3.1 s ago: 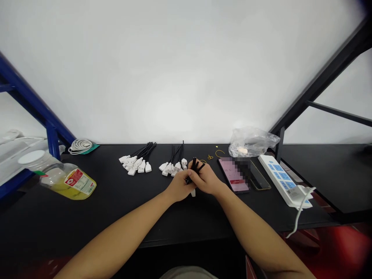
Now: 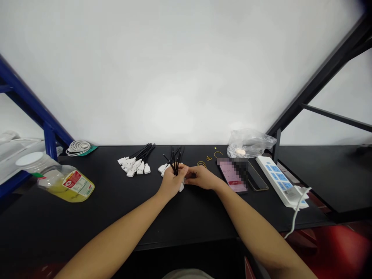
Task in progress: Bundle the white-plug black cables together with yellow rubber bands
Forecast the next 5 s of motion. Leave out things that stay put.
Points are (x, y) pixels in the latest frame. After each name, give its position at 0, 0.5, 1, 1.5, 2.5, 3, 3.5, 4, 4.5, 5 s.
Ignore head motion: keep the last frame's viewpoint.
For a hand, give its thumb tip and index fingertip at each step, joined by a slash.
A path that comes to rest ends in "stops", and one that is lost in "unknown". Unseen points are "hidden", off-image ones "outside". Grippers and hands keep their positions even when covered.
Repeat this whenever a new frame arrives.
bundle of black cables with white plugs: (177, 173) (179, 173) (177, 172) (177, 173) (185, 177) (184, 177) (185, 179) (184, 179) (182, 177) (181, 176)
black cable with white plug: hidden (188, 162) (191, 159) (185, 170) hidden hidden hidden hidden hidden hidden
black cable with white plug: hidden hidden hidden hidden hidden (186, 155) (187, 158) (189, 160) (200, 158) (197, 161)
left hand: (187, 167)/(187, 169) (187, 168)/(184, 175) (183, 163)/(186, 173) (184, 165)/(189, 168) (195, 176)/(193, 183) (192, 173)/(187, 188) (195, 176)/(188, 190) (195, 176)/(188, 188) (190, 172)/(191, 179) (189, 170)/(189, 172)
right hand: (186, 182)/(185, 180) (191, 170)/(187, 163) (193, 168)/(193, 164) (194, 180)/(189, 176) (188, 172)/(179, 165) (184, 170)/(181, 165) unknown

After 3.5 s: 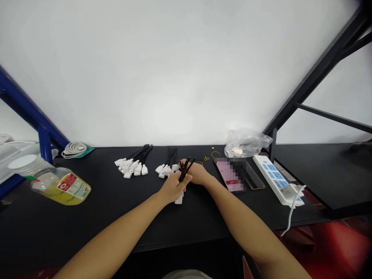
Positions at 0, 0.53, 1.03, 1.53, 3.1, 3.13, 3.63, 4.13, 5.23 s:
bundle of black cables with white plugs: (181, 179) (181, 179) (178, 178) (178, 176) (185, 177) (185, 177) (180, 178) (178, 179) (174, 174)
black cable with white plug: (184, 158) (185, 160) (197, 158) (193, 161) hidden hidden hidden hidden hidden
left hand: (191, 176)/(185, 190) (191, 176)/(185, 188) (187, 172)/(188, 179) (186, 171)/(186, 172) (189, 183)/(193, 174) (189, 183)/(193, 175) (190, 173)/(187, 186) (189, 172)/(187, 182) (182, 165)/(185, 162)

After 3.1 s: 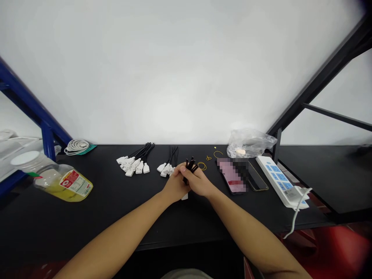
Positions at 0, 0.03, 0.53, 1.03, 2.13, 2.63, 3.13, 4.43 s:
bundle of black cables with white plugs: (188, 177) (188, 177) (183, 178) (180, 179) (176, 174) (176, 174) (172, 172) (181, 179)
black cable with white plug: hidden hidden hidden hidden hidden (185, 166) (189, 155) hidden
left hand: (191, 183)/(195, 174) (191, 183)/(195, 175) (193, 173)/(189, 186) (192, 172)/(189, 182) (184, 164)/(187, 162) (186, 167)/(189, 171) (180, 162)/(182, 169) (190, 173)/(190, 178)
right hand: (181, 166)/(174, 175) (181, 166)/(174, 174) (200, 160)/(184, 160) (182, 177)/(179, 173) (190, 171)/(190, 166) (189, 168)/(184, 167) (187, 167)/(187, 166) (170, 165)/(172, 166)

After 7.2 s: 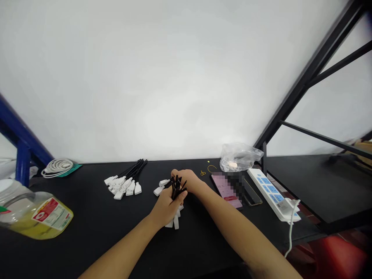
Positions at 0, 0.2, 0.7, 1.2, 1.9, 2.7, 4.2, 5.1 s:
bundle of black cables with white plugs: (174, 199) (173, 196) (170, 195) (171, 196) (171, 192) (177, 194) (173, 196) (175, 197)
black cable with white plug: (176, 175) (188, 167) (180, 182) hidden hidden hidden hidden hidden
left hand: (185, 189)/(181, 202) (182, 187)/(180, 197) (176, 182)/(178, 181) (180, 186)/(179, 186) (181, 187)/(181, 186) (182, 192)/(184, 181) (183, 185)/(182, 181) (186, 189)/(185, 189)
right hand: (174, 181)/(173, 177) (188, 170)/(184, 170) (182, 185)/(182, 182) (183, 177)/(184, 178) (182, 185)/(181, 169) (168, 190)/(163, 178) (193, 171)/(194, 170) (186, 196)/(184, 161)

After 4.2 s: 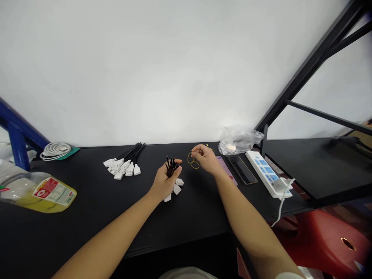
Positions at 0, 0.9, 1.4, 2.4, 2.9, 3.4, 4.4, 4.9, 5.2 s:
bundle of black cables with white plugs: (171, 176) (173, 177) (174, 170) (173, 175) (173, 173) (172, 169) (173, 173) stops
yellow rubber band: (191, 157) (186, 161) (184, 163) (182, 166) (188, 157) (171, 172) (179, 162) (177, 163) (176, 164)
left hand: (180, 166)/(180, 163) (184, 170)/(183, 170) (180, 167)/(177, 170) (183, 172)/(182, 169) (182, 166)/(182, 170) (181, 165)/(177, 170) (181, 167)/(183, 166) unknown
right hand: (192, 153)/(192, 152) (183, 175)/(181, 142) (151, 228)/(159, 224) (191, 154)/(193, 159) (182, 161)/(179, 151) (147, 212)/(153, 215) (185, 161)/(182, 150) (168, 172)/(169, 172) (150, 216)/(149, 212)

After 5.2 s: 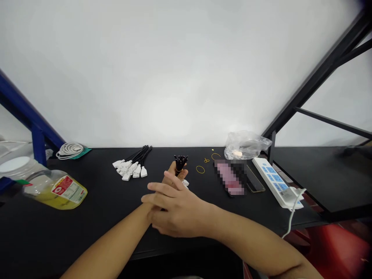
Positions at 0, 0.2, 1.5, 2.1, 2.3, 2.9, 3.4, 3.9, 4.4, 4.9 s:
bundle of black cables with white plugs: (181, 176) (181, 175) (190, 145) (186, 154) (184, 157) stops
yellow rubber band: (183, 169) (182, 169) (196, 136) (189, 145) (186, 148) (182, 152) stops
black cable with white plug: hidden hidden hidden hidden hidden hidden (142, 159) (188, 164) (186, 173) (185, 171)
black cable with white plug: hidden hidden hidden hidden hidden hidden hidden hidden (144, 164) (179, 168)
right hand: (157, 219)/(156, 215) (185, 177)/(188, 174) (193, 131)/(192, 140) (184, 144)/(183, 153) (181, 148)/(183, 154) (187, 145)/(189, 147) (200, 157)/(200, 156) (187, 168)/(186, 171) (183, 173)/(187, 176) (184, 171)/(184, 173)

